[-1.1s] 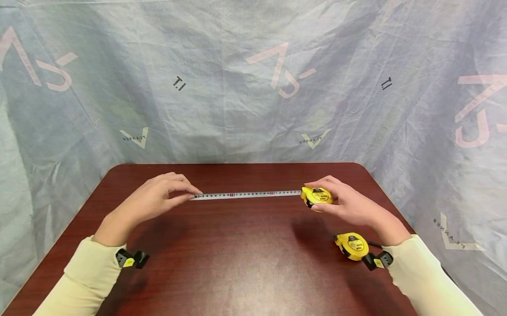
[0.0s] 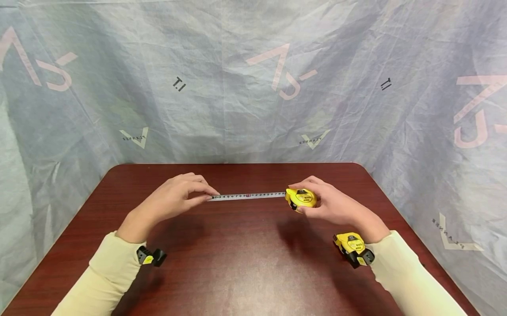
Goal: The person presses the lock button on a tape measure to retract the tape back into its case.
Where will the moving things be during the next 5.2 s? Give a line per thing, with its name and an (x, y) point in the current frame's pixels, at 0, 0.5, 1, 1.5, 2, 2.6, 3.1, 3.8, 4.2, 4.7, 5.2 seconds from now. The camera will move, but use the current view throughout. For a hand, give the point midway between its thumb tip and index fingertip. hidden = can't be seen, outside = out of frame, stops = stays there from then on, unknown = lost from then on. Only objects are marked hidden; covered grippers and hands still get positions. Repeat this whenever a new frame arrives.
yellow tape measure: (301, 198) (292, 199) (285, 199) (280, 199) (274, 199) (272, 198) (272, 198) (273, 198) (277, 198) (289, 199) (317, 200)
left hand: (213, 199) (220, 198) (229, 198) (237, 196) (247, 197) (252, 196) (251, 199) (250, 200) (245, 200) (228, 199) (201, 201)
right hand: (295, 200) (287, 200) (279, 201) (272, 202) (266, 202) (264, 201) (264, 200) (264, 200) (269, 200) (282, 201) (312, 202)

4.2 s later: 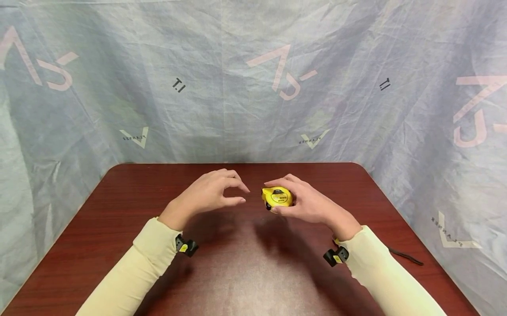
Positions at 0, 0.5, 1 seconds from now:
yellow tape measure: (277, 197) (290, 199) (317, 200)
left hand: (246, 200) (229, 198) (202, 201)
right hand: (269, 199) (283, 201) (312, 201)

